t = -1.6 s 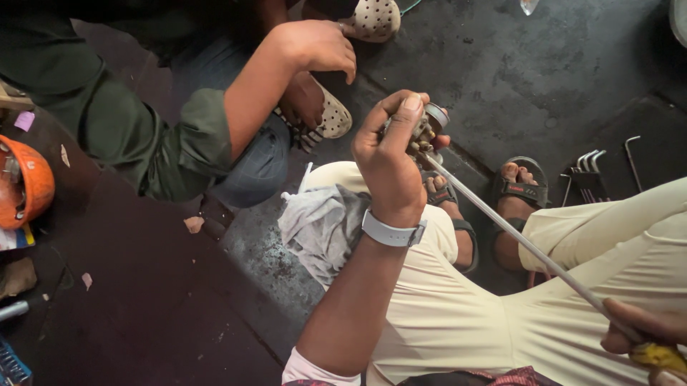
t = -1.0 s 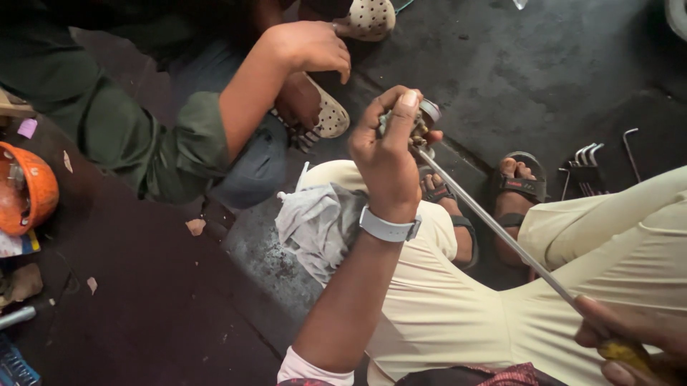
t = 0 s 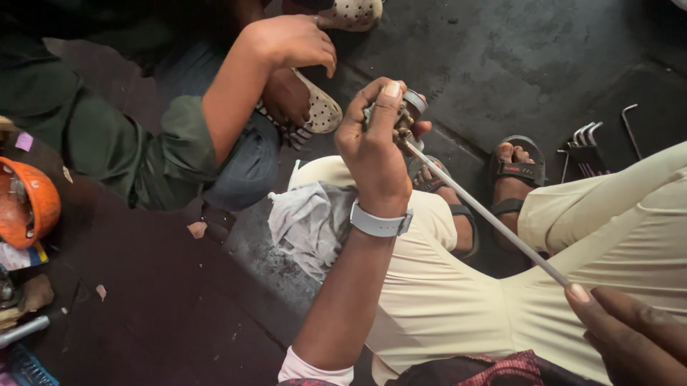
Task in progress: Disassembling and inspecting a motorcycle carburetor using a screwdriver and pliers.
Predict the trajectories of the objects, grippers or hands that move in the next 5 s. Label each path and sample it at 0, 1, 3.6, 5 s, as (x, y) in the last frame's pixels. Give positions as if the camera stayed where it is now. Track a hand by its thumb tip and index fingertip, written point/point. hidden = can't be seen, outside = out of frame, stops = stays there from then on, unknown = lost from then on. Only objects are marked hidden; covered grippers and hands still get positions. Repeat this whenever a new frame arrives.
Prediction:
long yellow-handled screwdriver: (523, 247) (518, 238) (524, 268) hidden
right hand: (589, 333)/(574, 301) (595, 319)/(578, 286) (619, 357)/(588, 306) unknown

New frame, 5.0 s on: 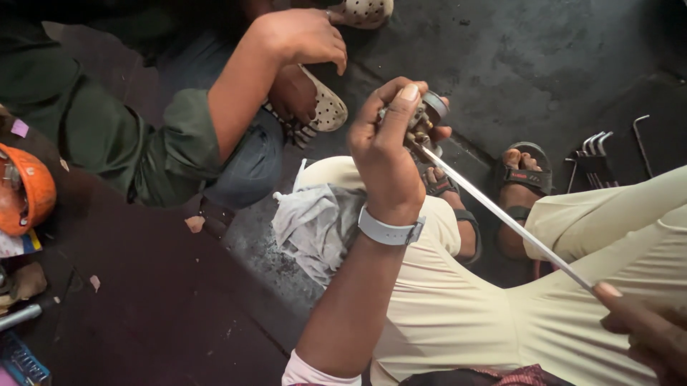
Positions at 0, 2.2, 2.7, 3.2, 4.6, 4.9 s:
long yellow-handled screwdriver: hidden hidden hidden (571, 261) (527, 259) (534, 255)
metal carburetor body: (423, 120) (424, 120) (419, 118) (432, 116) (439, 125) (444, 120)
left hand: (404, 88)/(415, 82) (407, 91)/(417, 82) (404, 87)/(416, 84) (418, 80)/(431, 75) (422, 94)/(435, 88) (430, 86)/(446, 80)

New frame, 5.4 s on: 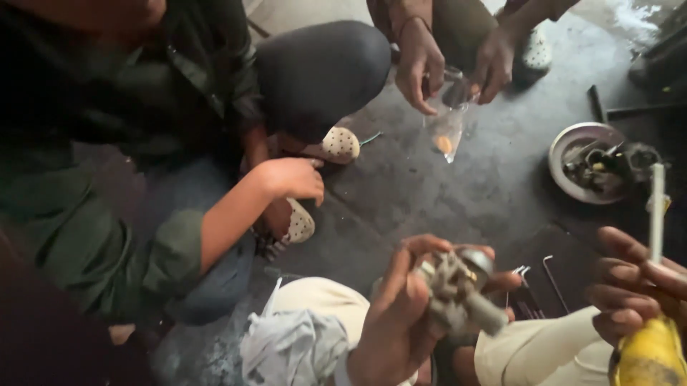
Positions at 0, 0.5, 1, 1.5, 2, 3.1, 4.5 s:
long yellow-handled screwdriver: (656, 252) (525, 229) (534, 263) (562, 269) (546, 269) (555, 254) (545, 220)
metal carburetor body: (459, 287) (429, 269) (466, 271) (486, 282) (484, 271) (402, 269) (416, 256)
round metal carburetor float bowl: hidden hidden hidden hidden hidden (463, 105) (440, 107)
left hand: (411, 271)/(445, 240) (384, 234)/(432, 247) (438, 285)/(436, 251) (453, 267)/(443, 289) (454, 278)/(455, 299) (329, 192)/(333, 183) (441, 268)/(436, 258)
right hand: (653, 261)/(610, 230) (504, 272)/(503, 242) (489, 271)/(466, 247) (513, 280)/(478, 251) (513, 256)/(487, 258) (615, 212)/(612, 207) (473, 142)/(449, 129)

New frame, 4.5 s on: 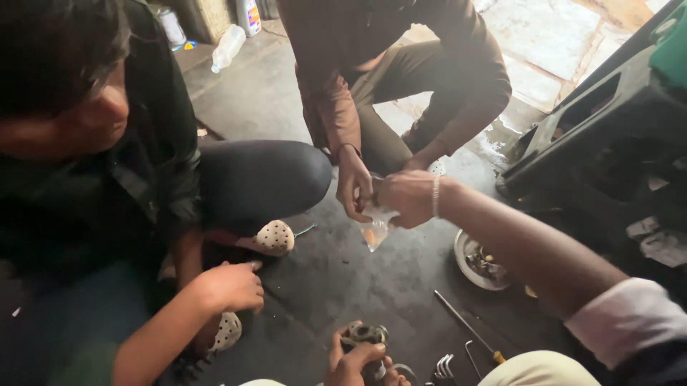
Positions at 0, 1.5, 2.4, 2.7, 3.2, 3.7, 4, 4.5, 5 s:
metal carburetor body: (365, 343) outside outside outside outside outside outside outside outside
round metal carburetor float bowl: (376, 193) (420, 375) (411, 372) (413, 373) (421, 384) outside outside outside (410, 358)
left hand: (391, 354)/(385, 343) outside/(416, 336) outside/(410, 329) outside/(415, 332) outside/(429, 340) outside/(444, 358) outside/(454, 367) outside/(444, 355) (391, 362)/(433, 357)
right hand: (408, 227)/(387, 215) (470, 343)/(470, 328) outside/(445, 361) (459, 381)/(446, 356) (461, 360)/(449, 340) (449, 357)/(439, 338) (446, 373)/(440, 347) (456, 356)/(445, 360) (457, 352)/(428, 337)

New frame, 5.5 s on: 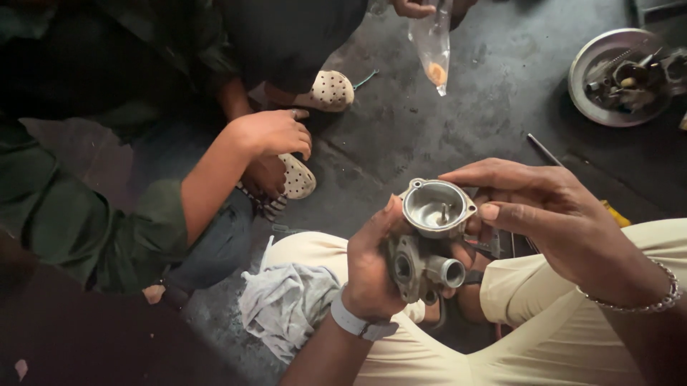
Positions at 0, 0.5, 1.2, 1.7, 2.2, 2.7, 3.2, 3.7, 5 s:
metal carburetor body: (423, 269) (422, 267) (414, 257) (408, 253) (422, 254) (411, 236) (413, 230) (414, 228) (423, 219)
round metal carburetor float bowl: (436, 208) (427, 209) (417, 204) (411, 203) (423, 205) (473, 163) (478, 167) stops
left hand: (385, 198)/(454, 211) (380, 192)/(454, 208) (374, 191)/(445, 207) (370, 188)/(441, 204) (380, 187)/(450, 204) (384, 191)/(435, 216) (381, 189)/(450, 216) (381, 189)/(454, 213) (384, 186)/(448, 196)
right hand: (482, 215)/(446, 191) (471, 220)/(440, 198) (466, 239)/(474, 238) (464, 230)/(462, 233) (455, 221)/(442, 188) (499, 170)/(485, 170) (494, 177)/(486, 175) (487, 187)/(480, 175) (488, 189)/(479, 176)

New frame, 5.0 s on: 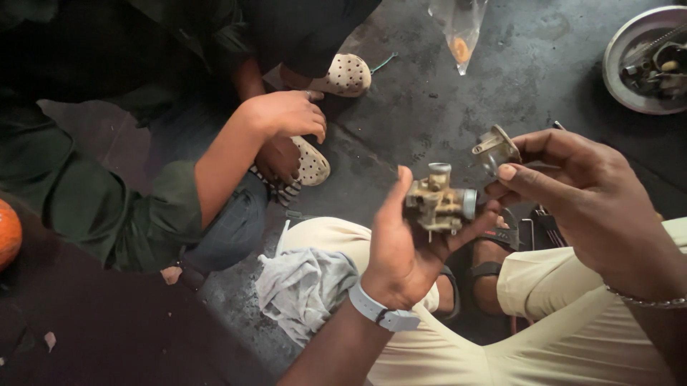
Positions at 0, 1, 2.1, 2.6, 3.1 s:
metal carburetor body: (439, 202) (463, 214) (453, 215) (443, 207) (437, 200)
round metal carburetor float bowl: (497, 151) (489, 145) (508, 136) (504, 148) (499, 154)
left hand: (398, 166)/(466, 178) (428, 175)/(480, 191) (420, 183)/(454, 187) (399, 173)/(437, 178) (398, 172)/(443, 182)
right hand: (510, 171)/(500, 157) (492, 196)/(492, 153) (514, 163)/(506, 144) (517, 166)/(510, 150) (514, 174)/(508, 157)

